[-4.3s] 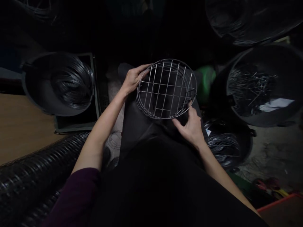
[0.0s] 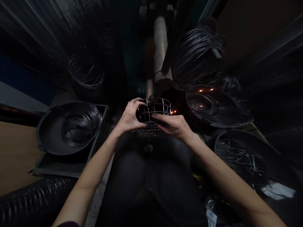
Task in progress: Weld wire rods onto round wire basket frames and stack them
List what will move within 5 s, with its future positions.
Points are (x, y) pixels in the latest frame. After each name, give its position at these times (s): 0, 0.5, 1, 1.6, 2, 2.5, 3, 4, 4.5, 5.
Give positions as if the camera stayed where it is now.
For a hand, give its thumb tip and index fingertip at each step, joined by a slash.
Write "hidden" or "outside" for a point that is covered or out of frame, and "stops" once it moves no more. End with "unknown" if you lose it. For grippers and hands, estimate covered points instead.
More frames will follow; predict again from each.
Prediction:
round wire cage jig: (152, 117) (151, 112) (149, 106) (150, 123) (155, 120) (153, 116) (150, 114) (149, 98) (151, 99) (147, 122)
round wire basket frame: (152, 115) (151, 111) (149, 104) (150, 122) (155, 119) (153, 114) (150, 112) (150, 96) (151, 98) (147, 120)
short wire rods: (155, 115) (161, 112) (180, 115) (161, 135) (154, 121) (153, 115) (156, 110) hidden hidden hidden
short wire rods: hidden hidden hidden hidden hidden hidden hidden hidden (230, 153) (228, 146)
left hand: (148, 124)/(146, 106) (148, 116)/(146, 98) (143, 113)/(133, 90) (145, 131)/(143, 111) (149, 129)/(149, 112) (149, 123)/(147, 105) (149, 117)/(146, 99) (136, 120)/(129, 94) (138, 119)/(129, 96) (138, 132)/(127, 107)
right hand: (156, 122)/(151, 117) (160, 112)/(160, 109) (185, 115)/(176, 118) (164, 143)/(162, 137) (156, 130)/(151, 123) (155, 122)/(151, 116) (159, 115)/(158, 113) (231, 149)/(231, 147) (222, 146)/(226, 148) (222, 139)/(217, 138)

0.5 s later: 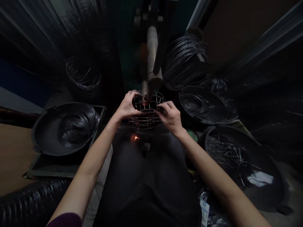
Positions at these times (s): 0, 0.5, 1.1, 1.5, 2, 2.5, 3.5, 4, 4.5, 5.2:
round wire cage jig: (147, 110) (145, 105) (146, 120) (151, 117) (149, 113) (146, 112) (145, 98) (146, 99) (144, 119) (148, 119)
round wire basket frame: (147, 109) (145, 103) (146, 118) (151, 116) (149, 112) (146, 110) (146, 96) (147, 98) (144, 117) (148, 118)
short wire rods: (156, 110) (172, 112) (156, 130) (150, 118) (149, 113) (151, 108) hidden hidden hidden hidden
short wire rods: hidden hidden hidden hidden hidden hidden hidden (221, 147) (216, 139) (149, 120)
left hand: (144, 114)/(142, 97) (139, 111)/(130, 90) (142, 128)/(139, 108) (146, 125)/(145, 110) (146, 120)/(143, 104) (145, 115)/(142, 99) (133, 118)/(126, 94) (135, 118)/(127, 96) (135, 128)/(125, 105) (142, 129)/(142, 112)
right hand: (155, 110)/(155, 107) (176, 111)/(169, 114) (159, 136)/(157, 132) (152, 126)/(148, 120) (151, 118)/(147, 114) (154, 112)/(153, 111) (220, 143)/(221, 142) (213, 142)/(217, 144) (211, 133)/(207, 133) (151, 126)/(146, 122)

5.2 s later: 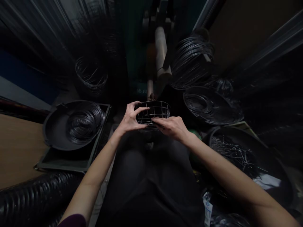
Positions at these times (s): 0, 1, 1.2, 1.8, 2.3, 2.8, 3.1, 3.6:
round wire cage jig: (153, 116) (152, 109) (152, 108) (150, 101) (147, 114) (154, 113) stops
round wire basket frame: (153, 115) (152, 108) (152, 107) (150, 100) (147, 113) (154, 112) stops
short wire rods: (154, 117) (160, 109) (160, 105) (181, 109) (151, 119) (155, 111) (155, 110) (155, 108)
left hand: (147, 125)/(148, 109) (149, 114)/(148, 98) (149, 110)/(147, 94) (139, 111)/(130, 92) (142, 121)/(139, 103) (150, 120)/(148, 106) (151, 119)/(149, 105) (151, 117)/(149, 102)
right hand: (156, 123)/(151, 119) (161, 110)/(161, 109) (161, 106)/(160, 105) (186, 105)/(173, 114) (150, 122)/(149, 120) (157, 120)/(152, 113) (157, 118)/(153, 112) (156, 116)/(153, 110)

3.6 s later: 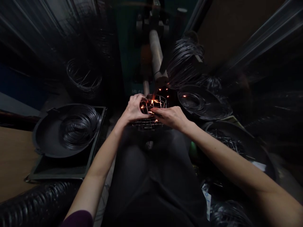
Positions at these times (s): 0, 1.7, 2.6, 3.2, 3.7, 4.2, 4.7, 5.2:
round wire cage jig: (151, 112) (146, 98) (149, 109) (155, 119) (153, 113) (153, 111) (150, 107) (149, 101)
round wire basket frame: (151, 110) (147, 96) (149, 108) (155, 118) (153, 112) (153, 109) (150, 106) (149, 99)
short wire rods: hidden hidden (226, 139) (159, 123) (153, 113) (153, 109) (159, 105) (171, 95)
left hand: (150, 116)/(147, 102) (137, 112)/(127, 92) (137, 120)/(124, 98) (150, 128)/(150, 115) (149, 122)/(147, 107) (149, 116)/(147, 102) (149, 110)/(145, 96) (145, 106)/(139, 84)
right hand: (155, 115)/(151, 110) (205, 140)/(207, 141) (221, 132)/(215, 134) (160, 125)/(158, 125) (155, 120)/(150, 115) (155, 114)/(151, 112) (159, 106)/(157, 105) (172, 94)/(167, 98)

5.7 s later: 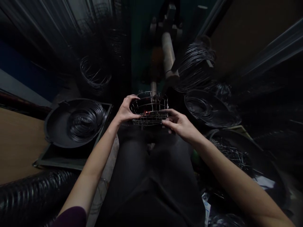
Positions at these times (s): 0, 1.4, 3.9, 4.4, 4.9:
round wire cage jig: (150, 109) (155, 111) hidden hidden (155, 149)
round wire basket frame: (150, 108) (155, 110) (97, 197) stops
left hand: (143, 115)/(138, 99) (155, 114)/(153, 100) (76, 207)/(77, 206) unknown
right hand: (159, 121)/(158, 113) (165, 113)/(161, 110) unknown

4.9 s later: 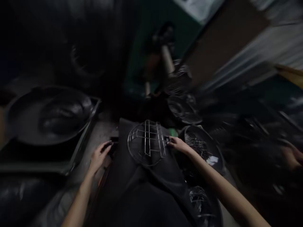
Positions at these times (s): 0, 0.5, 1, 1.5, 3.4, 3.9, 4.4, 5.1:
round wire cage jig: (147, 143) (154, 140) stops
round wire grid base: hidden (179, 74) (189, 82) (155, 135) stops
thin wire ring: hidden hidden hidden hidden hidden (71, 114) (67, 109) (156, 137)
left hand: (113, 144)/(113, 141) (149, 123)/(148, 123) (150, 113)/(147, 110) (146, 122)/(145, 116) (79, 117)/(72, 117) (64, 118)/(59, 120) (34, 118)/(41, 121) (151, 119)/(149, 119)
right hand: (170, 133)/(170, 131) (191, 70)/(192, 66) (209, 83)/(200, 84) (155, 113)/(151, 113) unknown

